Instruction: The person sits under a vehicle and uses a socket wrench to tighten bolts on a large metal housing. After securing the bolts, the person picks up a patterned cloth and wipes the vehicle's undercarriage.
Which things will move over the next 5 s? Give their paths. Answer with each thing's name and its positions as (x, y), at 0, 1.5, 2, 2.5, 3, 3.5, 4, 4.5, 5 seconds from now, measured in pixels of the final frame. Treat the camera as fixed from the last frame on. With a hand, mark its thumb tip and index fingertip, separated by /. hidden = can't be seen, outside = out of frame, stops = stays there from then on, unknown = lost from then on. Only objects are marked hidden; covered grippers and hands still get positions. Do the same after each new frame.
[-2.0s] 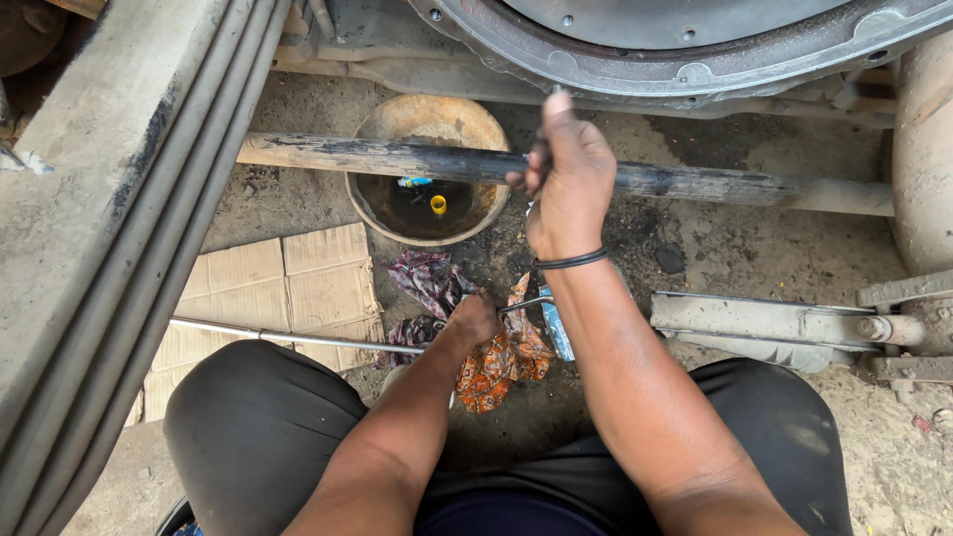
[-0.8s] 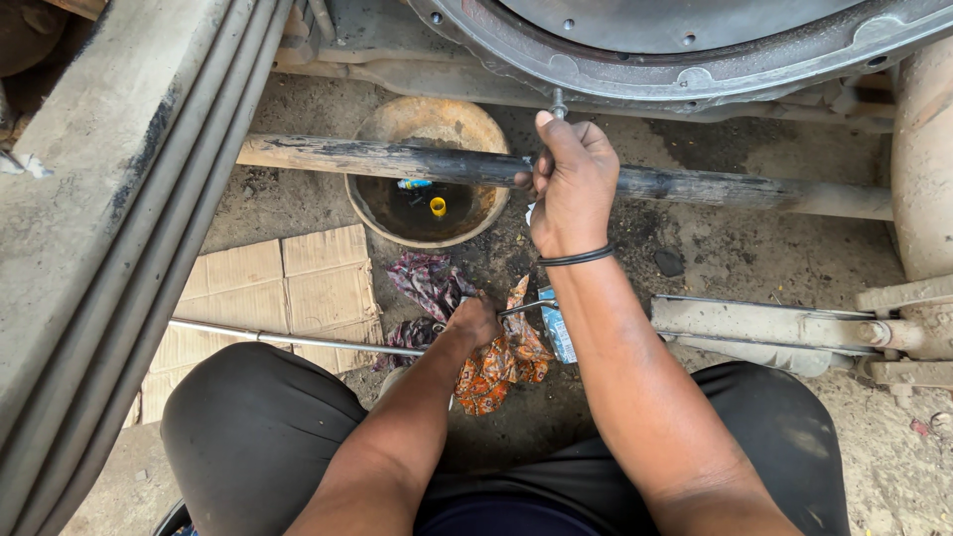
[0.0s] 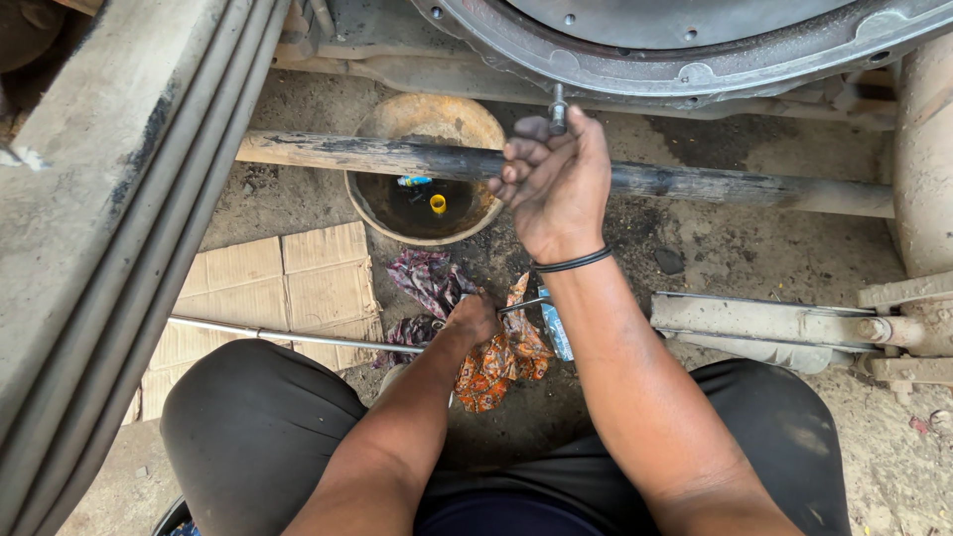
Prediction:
steel bolt: (558, 107) (544, 118) (485, 128) (468, 179) (449, 202) hidden hidden hidden hidden
steel socket wrench: (520, 305) (515, 301) (505, 294) (454, 265) (439, 253) (436, 280) (413, 263) (413, 214) (283, 423)
steel ring spanner: hidden hidden hidden hidden (330, 248) (329, 247) (300, 240) (258, 205) (240, 439)
left hand: (491, 319)/(484, 318) (490, 311)/(500, 303) (481, 305)/(495, 294) (422, 274)/(422, 267) (396, 254)/(401, 249) (392, 270)/(398, 262) (374, 257)/(377, 246) (358, 220)/(361, 218) (273, 462)/(267, 468)
right hand: (566, 107)/(537, 132) (544, 119)/(542, 140) (487, 151)/(474, 149) (478, 189)/(467, 182) (465, 190)/(467, 193) (485, 277)/(494, 275) (491, 246)/(493, 242) (474, 291)/(481, 284) (464, 306)/(467, 297)

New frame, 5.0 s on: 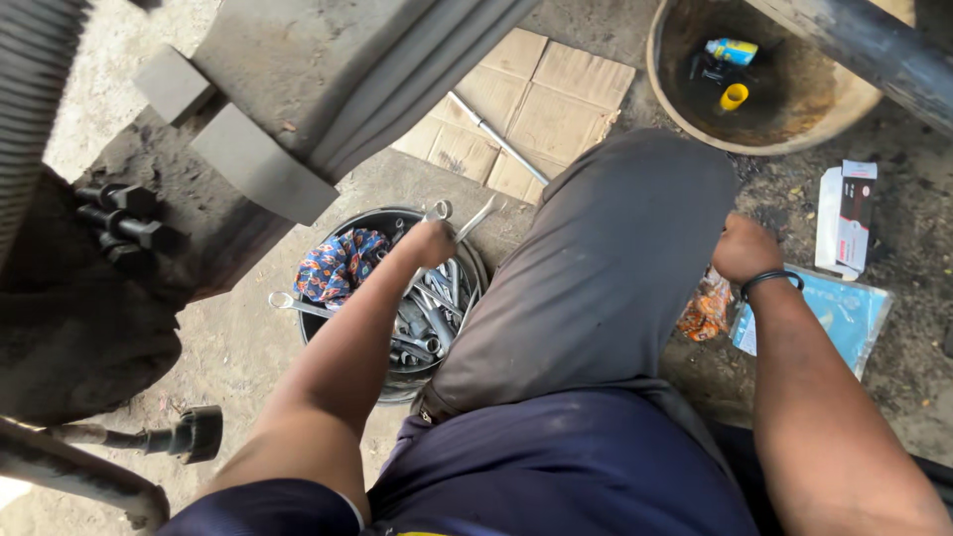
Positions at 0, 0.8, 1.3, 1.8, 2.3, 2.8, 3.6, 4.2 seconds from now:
orange patterned cloth: (706, 310) (680, 292) (782, 255) (793, 232) (820, 187) outside hidden hidden
left hand: (450, 247)/(444, 248) (557, 109)/(551, 121) (913, 116)/(872, 117) (801, 166)/(786, 183) (796, 156)/(775, 154) (925, 49)/(923, 73) outside outside
right hand: (698, 235)/(705, 229) (665, 317)/(676, 308) (808, 194)/(789, 198) (811, 202)/(796, 201) (847, 137)/(852, 128) outside unknown

